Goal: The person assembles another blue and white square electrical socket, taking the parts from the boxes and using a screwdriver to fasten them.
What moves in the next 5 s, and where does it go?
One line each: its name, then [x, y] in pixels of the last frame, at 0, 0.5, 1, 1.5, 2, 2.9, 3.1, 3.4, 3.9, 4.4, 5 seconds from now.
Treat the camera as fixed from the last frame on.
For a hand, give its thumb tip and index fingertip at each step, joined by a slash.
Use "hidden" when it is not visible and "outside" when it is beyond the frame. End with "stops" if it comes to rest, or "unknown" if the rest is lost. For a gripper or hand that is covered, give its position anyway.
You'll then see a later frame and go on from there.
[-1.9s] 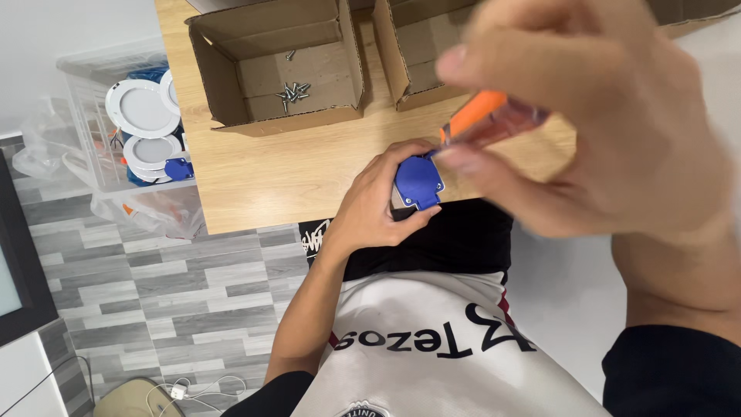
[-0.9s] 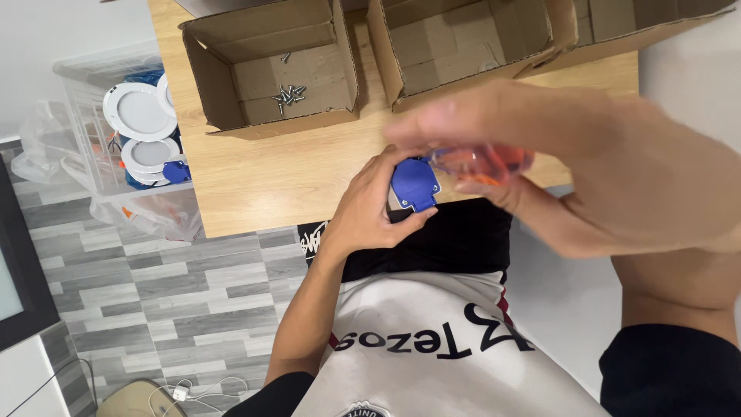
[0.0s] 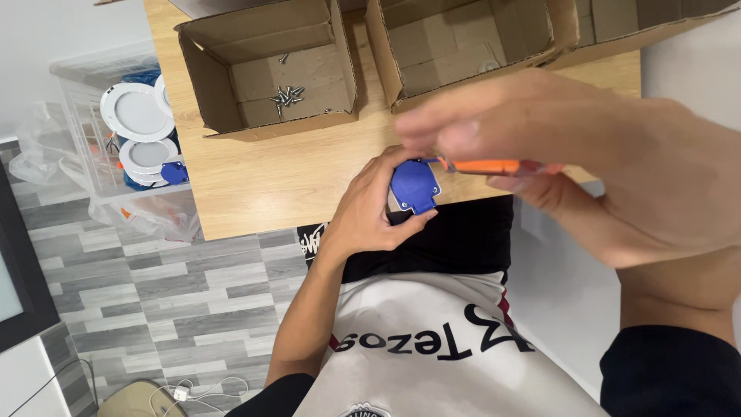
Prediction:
orange-handled screwdriver: [463, 167] [460, 156] [464, 161] [465, 156] [469, 158] [462, 154] [460, 156] [480, 145] [581, 138] [564, 151] [465, 138]
assembled blue and white socket: [413, 186] [414, 186] [414, 186] [413, 190] [416, 187] [415, 187] [415, 188] [416, 188] [415, 193] [398, 200] [389, 213]
left hand: [432, 215]/[422, 155] [434, 213]/[424, 155] [434, 212]/[420, 156] [435, 213]/[424, 154] [437, 213]/[425, 154] [436, 213]/[424, 154] [437, 214]/[425, 157] [435, 215]/[426, 157] [436, 219]/[425, 162] [423, 218]/[395, 173] [395, 249]/[358, 182]
right hand: [516, 156]/[445, 146] [425, 147]/[449, 116] [528, 139]/[422, 158] [408, 155]/[451, 106] [478, 167]/[460, 127] [437, 182]/[462, 114] [423, 178]/[470, 103] [459, 158]/[530, 81] [629, 94]/outside [613, 138]/[685, 130] [487, 156]/[520, 130]

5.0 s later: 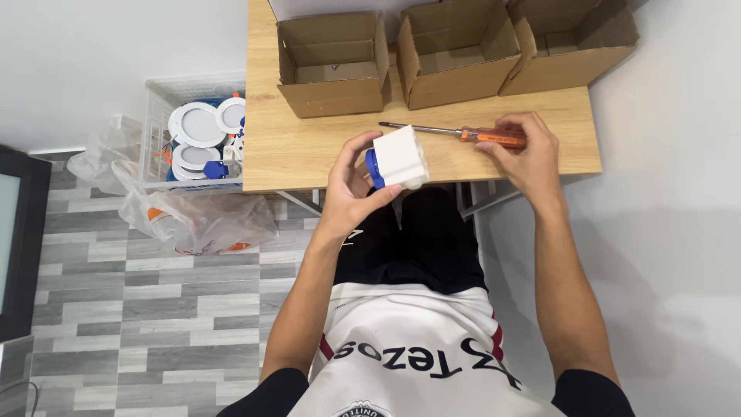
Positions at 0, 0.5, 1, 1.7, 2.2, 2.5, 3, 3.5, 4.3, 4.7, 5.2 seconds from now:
assembled blue and white socket: [397, 159] [408, 144] [407, 138] [405, 124] [407, 125] [401, 120] [370, 141] [169, 114] [228, 142] [239, 108] [237, 129]
left hand: [399, 188]/[377, 134] [410, 183]/[401, 141] [422, 186]/[392, 118] [400, 168]/[399, 135] [411, 170]/[401, 116] [408, 165]/[399, 112] [384, 166]/[381, 122] [207, 157]/[173, 111] [248, 156]/[226, 138] [262, 115]/[245, 98] [216, 61]/[205, 51]
right hand: [475, 144]/[498, 123] [462, 155]/[474, 125] [415, 185]/[425, 128] [421, 167]/[419, 117] [422, 174]/[426, 133] [431, 153]/[430, 109] [401, 180]/[405, 151] [409, 159]/[409, 151] [401, 158]/[399, 160] [400, 154]/[397, 157] [399, 152]/[397, 154]

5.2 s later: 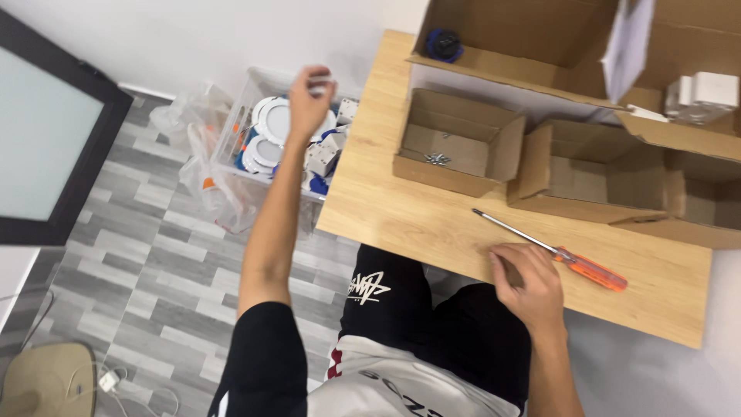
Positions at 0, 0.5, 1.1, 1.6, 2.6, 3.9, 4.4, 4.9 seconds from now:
blue socket cover with black insert: hidden hidden hidden hidden [518, 209] [499, 252] [501, 253] [509, 244]
black square gasket: hidden hidden hidden hidden hidden [726, 211] [622, 242] [508, 282]
left hand: [333, 83]/[328, 70] [533, 29]/outside [545, 90]/[550, 59] [512, 71]/[513, 86] [503, 233]/[527, 191] [488, 273]/[508, 238] [485, 274]/[508, 230] [497, 279]/[505, 278]
right hand: [495, 252]/[492, 254] [504, 258]/[503, 259] [512, 259]/[510, 263] [518, 257]/[514, 263] outside/[740, 187] outside [640, 237]/[656, 230] [507, 292]/[519, 276]

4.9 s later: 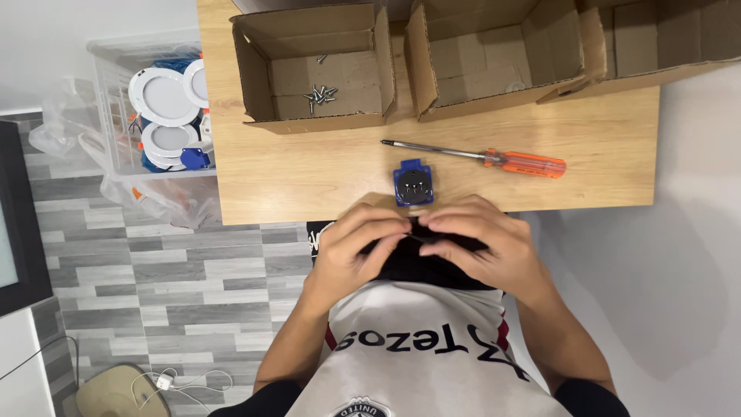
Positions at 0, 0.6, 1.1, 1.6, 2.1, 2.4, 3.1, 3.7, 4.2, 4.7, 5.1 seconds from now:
blue socket cover with black insert: [413, 184] [413, 184] [413, 181] [413, 181] [414, 181] [413, 181] [412, 187] [415, 189] [412, 194] [418, 204] [428, 202]
black square gasket: [417, 232] [417, 211] [416, 186] [414, 182] [414, 181] [413, 181] [412, 188] [415, 192] [412, 197] [417, 208] [429, 207]
left hand: [407, 230]/[413, 228] [400, 211]/[404, 212] [411, 203]/[412, 195] [410, 200]/[409, 192] [411, 199]/[410, 191] [409, 200]/[408, 192] [403, 206]/[404, 210] [415, 211]/[397, 180] [408, 211]/[399, 183] [405, 211]/[400, 196] [419, 210]/[409, 197]
right hand: [419, 243]/[422, 225] [432, 207]/[428, 207] [432, 189]/[425, 188] [434, 181]/[424, 184] [433, 186]/[425, 186] [431, 186]/[423, 185] [432, 196]/[423, 202] [430, 178]/[428, 167] [426, 184]/[427, 179] [435, 197]/[436, 188] [446, 198]/[444, 192]

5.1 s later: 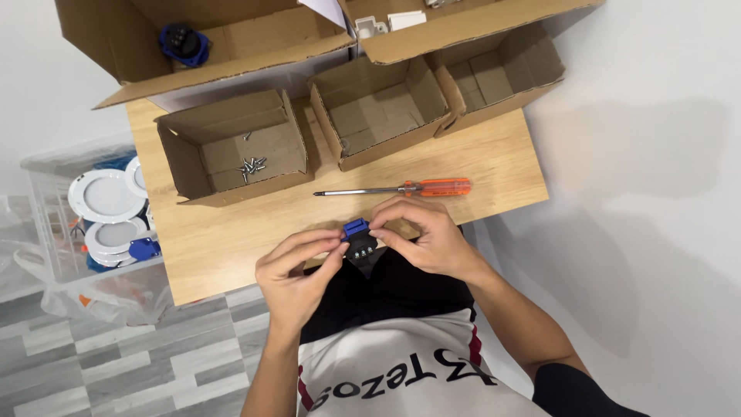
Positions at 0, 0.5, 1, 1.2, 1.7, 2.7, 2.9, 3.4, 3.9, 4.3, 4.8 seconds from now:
blue socket cover with black insert: [359, 239] [328, 228] [317, 230] [317, 228] [316, 226] [295, 240] [292, 241] [307, 249] [340, 228] stops
black square gasket: [360, 242] [330, 231] [318, 231] [319, 229] [317, 227] [298, 240] [294, 242] [314, 244] hidden hidden hidden
white square socket base: hidden outside outside outside outside [354, 230] [351, 228] [345, 227] [351, 233] [349, 234] [345, 231]
left hand: [353, 248]/[340, 238] [351, 244]/[329, 196] [340, 238]/[315, 195] [341, 238]/[317, 196] [339, 237]/[315, 193] [311, 256]/[278, 209] [306, 255]/[288, 216] [339, 272]/[299, 217] [363, 238]/[333, 208] stops
right hand: [373, 231]/[369, 227] [371, 200]/[358, 173] outside outside outside [353, 250]/[357, 192] [349, 246]/[349, 194] [343, 245]/[351, 196] [355, 239]/[354, 196] [345, 252]/[355, 198] [344, 252]/[353, 198]

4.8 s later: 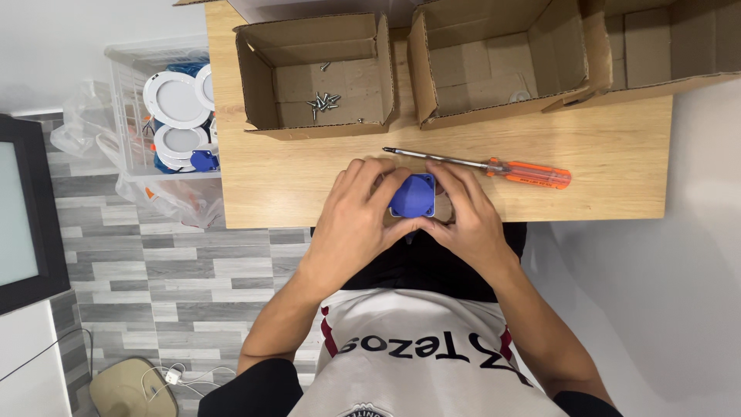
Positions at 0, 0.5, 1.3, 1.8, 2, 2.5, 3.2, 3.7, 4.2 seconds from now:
blue socket cover with black insert: [412, 196] [414, 196] [410, 194] [409, 200] [408, 201] [409, 201] [413, 210] [414, 216] [420, 217]
white square socket base: [413, 200] [414, 201] [407, 200] [404, 209] [404, 209] [408, 210] [411, 215] [411, 220] [418, 220]
small translucent white grommet: [520, 97] [520, 97] [520, 97] hidden hidden hidden [527, 162] [480, 223] [455, 224]
left hand: [430, 219]/[411, 173] [428, 218]/[422, 174] [431, 219]/[418, 177] [431, 222]/[417, 182] [430, 222]/[416, 184] [430, 223]/[418, 183] [417, 248]/[401, 203] [430, 245]/[422, 202] [436, 239]/[418, 204]
right hand: [404, 220]/[430, 164] [405, 216]/[429, 162] [467, 193]/[472, 141] [490, 100]/[489, 64] [513, 82]/[508, 67] [518, 88]/[516, 79] [525, 176]/[518, 153] [471, 234]/[476, 214] [454, 236]/[459, 214]

